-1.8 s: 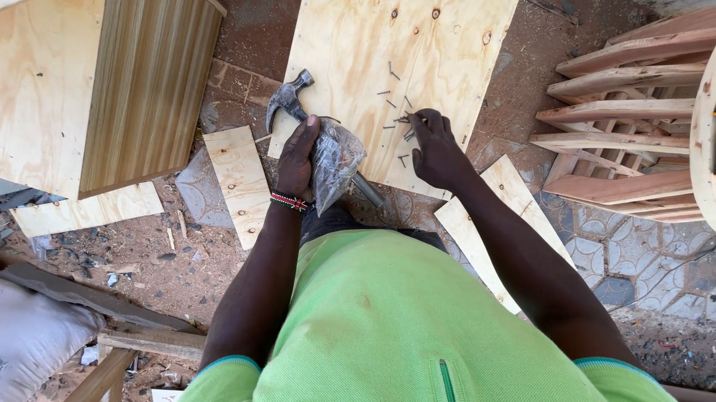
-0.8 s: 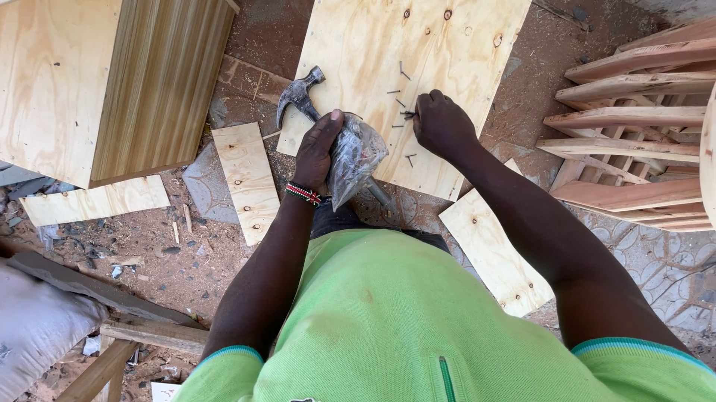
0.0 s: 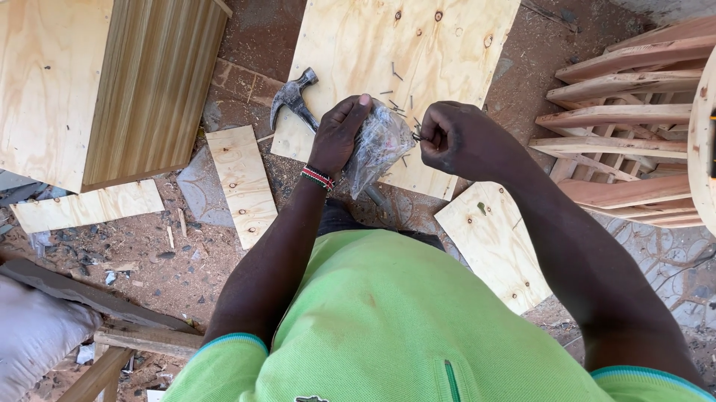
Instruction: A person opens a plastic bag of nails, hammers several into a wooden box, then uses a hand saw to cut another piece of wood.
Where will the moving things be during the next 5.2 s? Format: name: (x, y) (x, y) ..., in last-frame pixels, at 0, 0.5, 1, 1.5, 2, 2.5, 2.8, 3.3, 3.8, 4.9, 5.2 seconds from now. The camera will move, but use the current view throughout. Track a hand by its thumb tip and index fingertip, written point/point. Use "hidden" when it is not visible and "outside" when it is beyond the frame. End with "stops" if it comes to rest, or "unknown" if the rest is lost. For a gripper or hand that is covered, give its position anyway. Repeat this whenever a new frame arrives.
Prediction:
clear plastic bag of nails: (379, 145) (390, 148) (391, 145) (406, 149) (405, 145) (400, 142) (370, 143) (329, 164) (354, 163) stops
bunch of loose nails: (416, 135) (423, 149) (416, 138) (426, 132) (431, 132) (428, 135) (426, 138) (426, 138) (426, 138) (446, 134) (443, 134)
left hand: (362, 97)/(372, 104) (386, 98)/(395, 107) (391, 99)/(399, 105) (396, 106)/(405, 108) (395, 103)/(404, 107) (385, 98)/(402, 100) (350, 100)/(378, 105) (308, 120)/(341, 128) (338, 117)/(367, 130) (345, 121)/(371, 132) (342, 122)/(368, 133)
right hand: (423, 146)/(430, 141) (431, 155)/(441, 152) (424, 141)/(429, 141) (436, 125)/(438, 138) (441, 136)/(433, 129) (452, 132)/(435, 116) (436, 112)/(434, 100) (361, 126)/(373, 111) (422, 142)/(419, 141) (430, 161)/(435, 135) (430, 155)/(434, 130)

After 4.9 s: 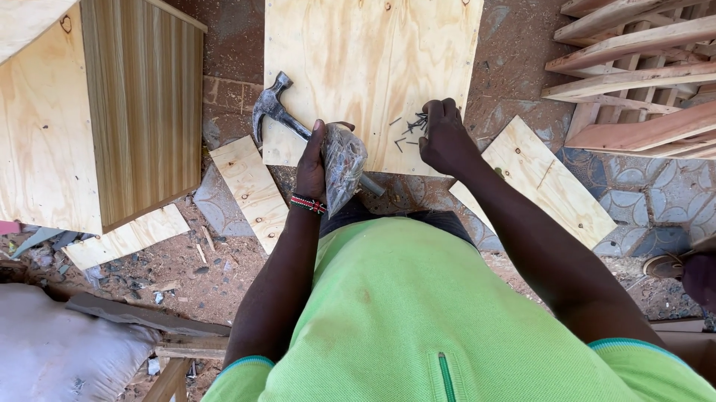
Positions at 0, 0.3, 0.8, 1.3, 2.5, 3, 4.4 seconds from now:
clear plastic bag of nails: (342, 165) (341, 167) (341, 169) (353, 151) (377, 147) (377, 143) (317, 164)
bunch of loose nails: (414, 125) (411, 126) (405, 121) (401, 125) (402, 145) (396, 139) (401, 134)
left hand: (322, 124)/(353, 128) (319, 125)/(350, 130) (320, 128)/(348, 132) (327, 113)/(352, 117) (358, 104)/(372, 104) (359, 102)/(372, 103) (287, 126)/(318, 130)
right hand: (424, 142)/(425, 114) (424, 136)/(423, 108) (415, 126)/(417, 112) (414, 121)/(419, 112) (414, 143)/(417, 142) (411, 139)/(401, 140) (393, 95)/(400, 95)

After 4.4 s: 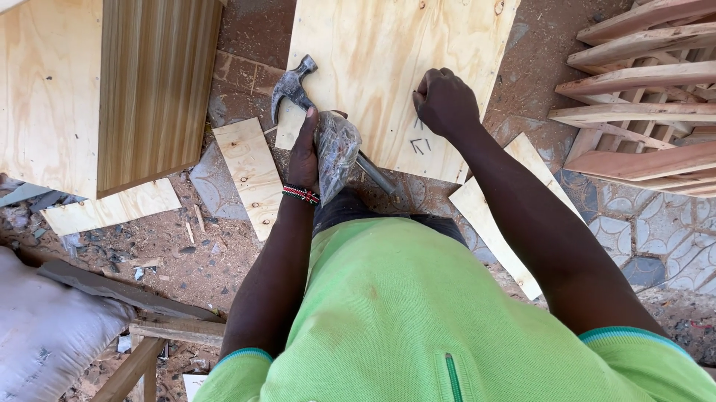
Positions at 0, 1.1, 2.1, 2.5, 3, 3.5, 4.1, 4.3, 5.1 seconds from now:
clear plastic bag of nails: (337, 153) (349, 159) (355, 155) (369, 149) (396, 144) (410, 147) (407, 147) (415, 153) (389, 161)
bunch of loose nails: (420, 134) (416, 133) (416, 127) (413, 125) (439, 119) (433, 126) stops
left hand: (313, 110)/(342, 118) (331, 121)/(354, 124) (333, 121)/(354, 123) (349, 111)/(365, 114) (380, 101)/(393, 106) (405, 99)/(425, 112) (410, 94)/(434, 107) (419, 102)/(441, 119) (389, 115)/(409, 128)
right hand: (418, 94)/(425, 95) (427, 126)/(417, 127) (422, 138)/(427, 131) (424, 134)/(429, 123) (448, 120)/(454, 117) (445, 135)/(447, 128) (453, 164)/(442, 132) (511, 142)/(492, 143) (636, 143)/(632, 158)

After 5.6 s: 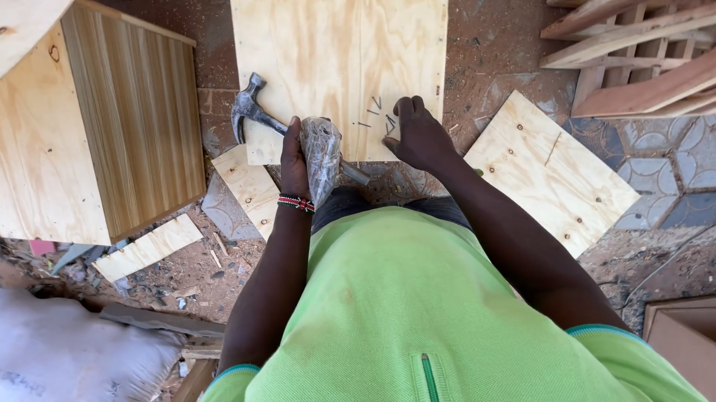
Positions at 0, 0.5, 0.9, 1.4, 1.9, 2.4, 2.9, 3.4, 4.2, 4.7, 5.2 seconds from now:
clear plastic bag of nails: (321, 156) (313, 158) (310, 156) (326, 145) (369, 131) (394, 133) (387, 143) (394, 153) (383, 163) (341, 148) (293, 161)
bunch of loose nails: (380, 115) (380, 115) (381, 112) (372, 106) (420, 105) (424, 106) (411, 108) hidden hidden (370, 104) (370, 104)
left hand: (298, 122)/(328, 122) (290, 125)/(317, 121) (286, 122)/(312, 119) (305, 103)/(338, 109) (359, 92)/(384, 102) (395, 88)/(402, 95) (397, 90)/(407, 99) (409, 99)/(420, 115) (388, 108)/(407, 123) (328, 103)/(358, 108) (268, 127)/(296, 122)
right hand: (388, 142)/(398, 116) (379, 134)/(397, 117) (387, 125)/(399, 120) (390, 126)/(390, 116) (428, 102)/(429, 104) (436, 109)/(438, 110) (447, 127)/(433, 133) (463, 149)/(439, 159) (449, 163)/(425, 167) (456, 104)/(439, 91) (353, 131)/(381, 93)

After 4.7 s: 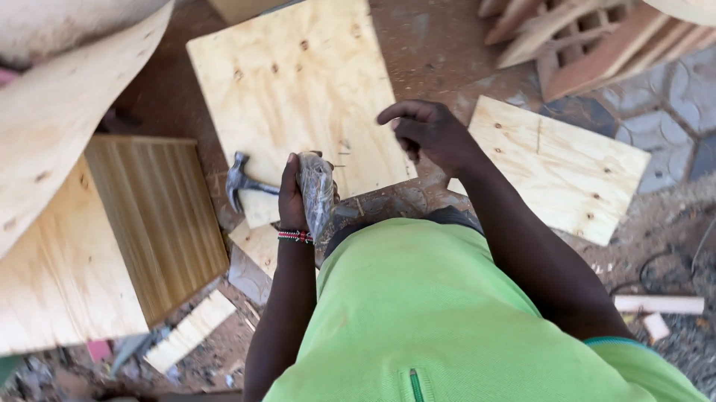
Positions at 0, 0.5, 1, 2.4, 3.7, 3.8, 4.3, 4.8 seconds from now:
clear plastic bag of nails: (315, 192) (281, 215) (287, 211) (364, 164) (286, 200) (283, 210) (370, 183) outside
bunch of loose nails: (343, 147) (343, 147) (336, 142) (402, 127) hidden hidden hidden hidden
left hand: (294, 157)/(321, 155) (252, 192)/(276, 181) (261, 187)/(278, 180) (351, 126)/(360, 133) (255, 172)/(286, 161) (254, 181)/(283, 172) (358, 150)/(364, 147) (381, 182)/(353, 138)
right hand: (396, 127)/(379, 121) (328, 175)/(343, 136) (342, 159)/(343, 151) (400, 128)/(405, 124) (375, 152)/(383, 156) (370, 163)/(380, 168) (378, 165)/(386, 179) (662, 7)/(632, 44)

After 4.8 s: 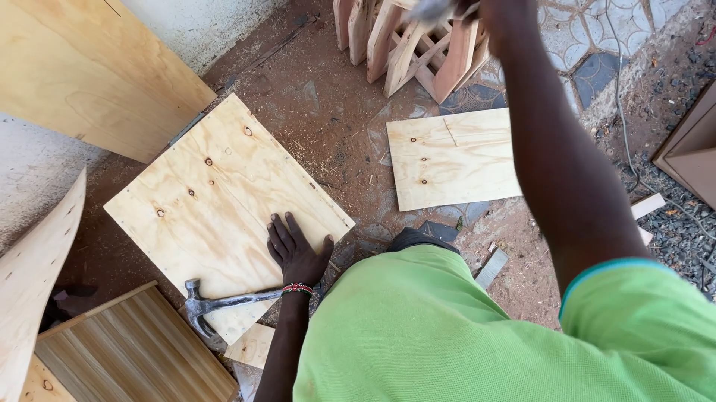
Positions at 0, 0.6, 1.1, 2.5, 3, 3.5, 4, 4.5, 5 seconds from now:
clear plastic bag of nails: (433, 10) hidden hidden outside hidden hidden hidden hidden hidden
steel claw hammer: (232, 300) (232, 300) (248, 294) hidden outside hidden hidden hidden hidden
left hand: (331, 238)/(288, 214) (325, 245)/(285, 214) (226, 282)/(231, 275) (273, 227)/(231, 220) (265, 227)/(226, 224) (266, 227)/(227, 224) (267, 229)/(229, 225) (272, 233)/(233, 227) (256, 251)/(223, 243)
right hand: (448, 23)/(447, 54) (362, 152)/(357, 164) (292, 290)/(278, 273) outside (362, 18)/(367, 31) outside outside/(431, 3) (452, 2)/(434, 13) (318, 167)/(321, 176)

